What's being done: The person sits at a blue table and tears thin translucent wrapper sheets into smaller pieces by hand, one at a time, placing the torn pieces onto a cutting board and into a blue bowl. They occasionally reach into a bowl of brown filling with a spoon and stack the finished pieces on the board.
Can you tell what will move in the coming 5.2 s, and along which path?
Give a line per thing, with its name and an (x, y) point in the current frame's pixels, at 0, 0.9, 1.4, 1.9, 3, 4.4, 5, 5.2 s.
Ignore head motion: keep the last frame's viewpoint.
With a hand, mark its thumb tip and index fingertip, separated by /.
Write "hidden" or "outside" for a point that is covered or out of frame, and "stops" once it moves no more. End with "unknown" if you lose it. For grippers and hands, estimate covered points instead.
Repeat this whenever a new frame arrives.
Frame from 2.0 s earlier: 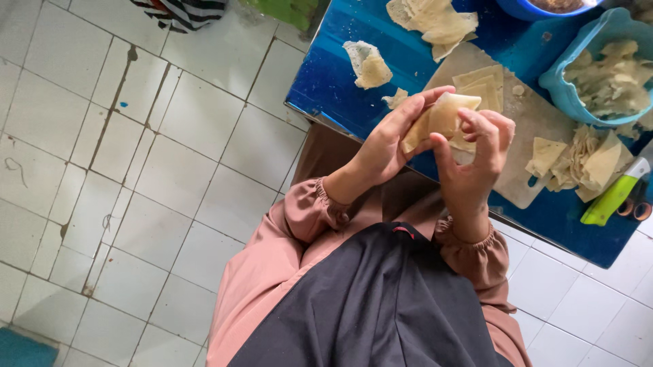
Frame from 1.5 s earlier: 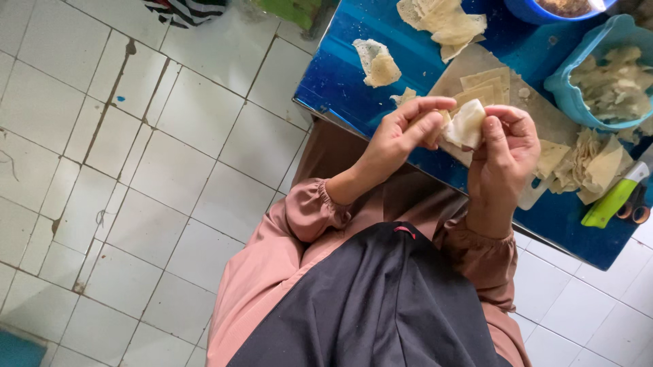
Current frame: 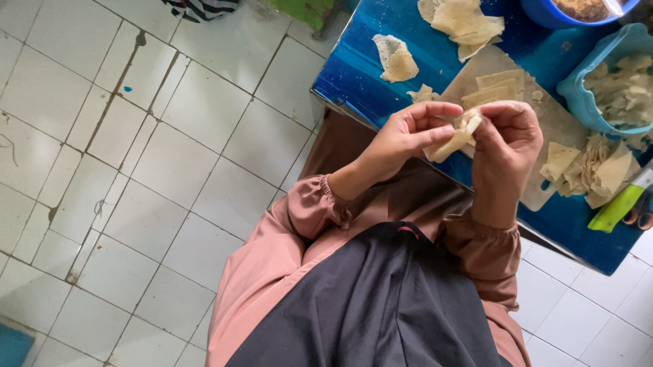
thin translucent wrapper sheet: (441, 143) (441, 111) (426, 109) (426, 109) (426, 109) hidden hidden hidden
pale triangular wrapper sheet: (461, 133) (475, 129) (472, 174) (466, 179) (460, 175) (426, 107) (424, 119) (425, 117)
left hand: (446, 132)/(458, 113) (436, 119)/(441, 96) (456, 177)/(460, 169) (442, 186)/(445, 176) (450, 182)/(461, 152) (431, 131)/(432, 121) (417, 116)/(416, 107) (417, 115)/(418, 100)
right hand: (481, 116)/(492, 107) (492, 123)/(518, 99) (481, 169)/(491, 160) (483, 176)/(487, 181) (471, 172)/(478, 171) (600, 141)/(618, 122) (617, 102)/(616, 96) (622, 115)/(633, 105)

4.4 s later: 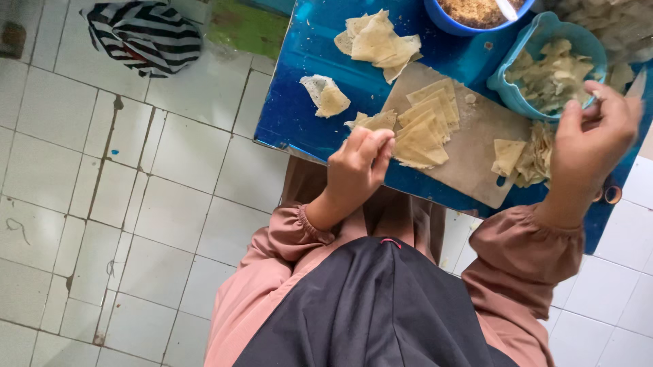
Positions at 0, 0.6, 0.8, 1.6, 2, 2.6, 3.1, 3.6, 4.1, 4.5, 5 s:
pale triangular wrapper sheet: (377, 124) (379, 134) (379, 132) (379, 130) (378, 129) (356, 125) stops
left hand: (391, 142)/(389, 134) (379, 128)/(375, 121) (378, 128)/(374, 115) (376, 123)/(372, 112) (373, 118)/(372, 108) (415, 148)/(422, 130) (416, 147)/(420, 135) (431, 124)/(430, 108) (432, 126)/(428, 116) (430, 130)/(427, 119) (429, 130)/(426, 119)
right hand: (564, 114)/(576, 93) (571, 73)/(569, 68) (580, 85)/(587, 74) (571, 83)/(579, 79) (613, 69)/(600, 69) (451, 139)/(439, 119) (477, 127)/(462, 112) (475, 126)/(450, 93) (489, 117)/(472, 91) (485, 116)/(460, 92) (507, 97)/(483, 77)

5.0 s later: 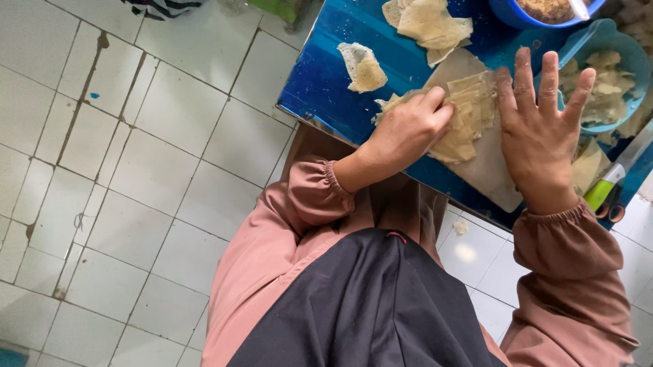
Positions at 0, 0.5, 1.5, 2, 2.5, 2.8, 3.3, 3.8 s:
left hand: (445, 124)/(445, 112) (436, 120)/(449, 106) (438, 115)/(442, 104) (440, 112)/(446, 98) (432, 108)/(454, 91) (428, 107)/(450, 90) (423, 108)/(445, 91) (418, 109)/(441, 93)
right hand: (527, 102)/(509, 78) (543, 142)/(573, 95) (508, 106)/(493, 68) (567, 146)/(573, 88) (538, 152)/(554, 106) (558, 142)/(568, 86) (520, 132)/(502, 95) (611, 190)/(619, 150)

